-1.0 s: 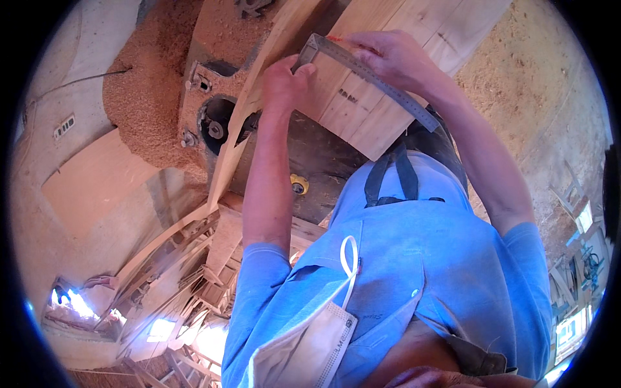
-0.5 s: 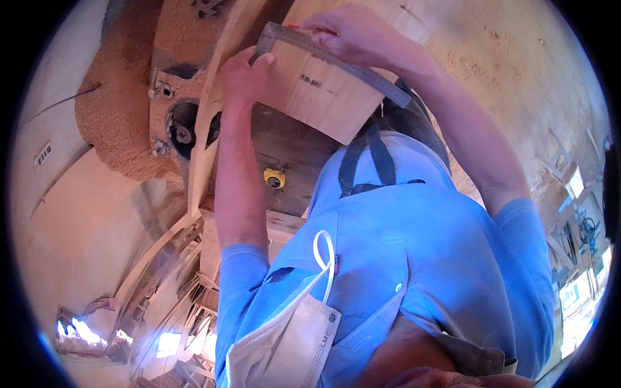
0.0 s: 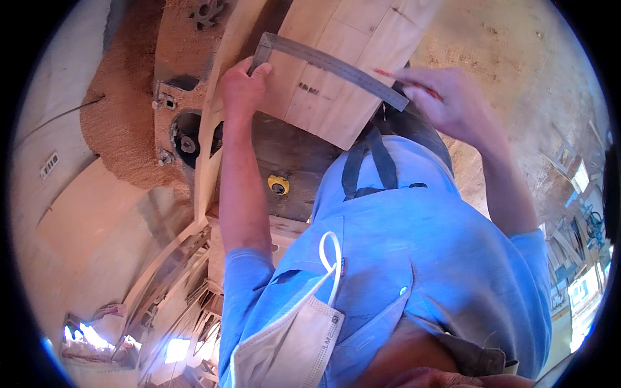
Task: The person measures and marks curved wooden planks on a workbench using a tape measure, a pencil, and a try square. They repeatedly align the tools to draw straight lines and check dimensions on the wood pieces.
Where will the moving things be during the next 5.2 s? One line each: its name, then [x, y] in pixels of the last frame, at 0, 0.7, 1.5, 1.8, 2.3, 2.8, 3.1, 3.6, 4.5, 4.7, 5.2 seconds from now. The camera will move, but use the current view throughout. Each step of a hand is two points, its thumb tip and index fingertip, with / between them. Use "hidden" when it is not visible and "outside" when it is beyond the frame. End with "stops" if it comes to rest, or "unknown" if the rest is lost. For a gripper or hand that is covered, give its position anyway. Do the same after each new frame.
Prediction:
metal try square: [330, 63] [327, 61] [345, 37] stops
red pencil: [409, 83] [396, 86] [447, 100] [446, 98] [441, 91] [423, 74] [402, 52] [363, 10] [418, 48] [402, 38] [450, 58]
left hand: [268, 66]/[262, 62] [268, 67]/[262, 64] [279, 36]/[273, 36] [279, 37]/[272, 35] [280, 37]/[274, 36] [281, 36]/[275, 37] [281, 36]/[274, 39] [282, 37]/[275, 34] stops
right hand: [414, 91]/[399, 77] [400, 89]/[391, 83] [450, 116]/[445, 100] [448, 113]/[444, 98] [444, 106]/[440, 92] [428, 83]/[423, 71] [406, 62]/[398, 45] [372, 16]/[358, 2] [426, 52]/[413, 48] [415, 46]/[400, 39] [456, 69]/[444, 58]

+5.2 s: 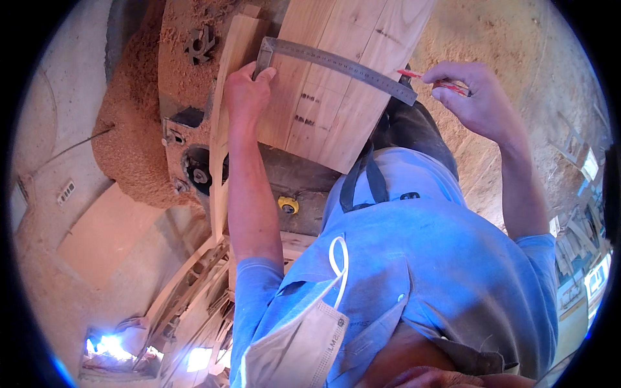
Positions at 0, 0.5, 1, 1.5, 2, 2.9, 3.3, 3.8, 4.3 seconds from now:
metal try square: [337, 63] [345, 37] [346, 35] [346, 35] [347, 35] [348, 35] [345, 37] [344, 38] [345, 33]
red pencil: [435, 81] [451, 67] [448, 71] [373, 18] [341, 11] [410, 26] [408, 21] [309, 5] [465, 93]
left hand: [271, 70]/[265, 68] [278, 43]/[263, 40] [280, 41]/[271, 40] [280, 41]/[274, 40] [280, 43]/[276, 44] [280, 40]/[274, 39] stops
right hand: [441, 92]/[429, 81] [452, 81]/[448, 66] [448, 83]/[443, 69] [381, 27]/[371, 12] [345, 14]/[338, 8] [419, 32]/[405, 21] [416, 29]/[400, 17] [316, 8]/[308, 3] [470, 103]/[465, 90]

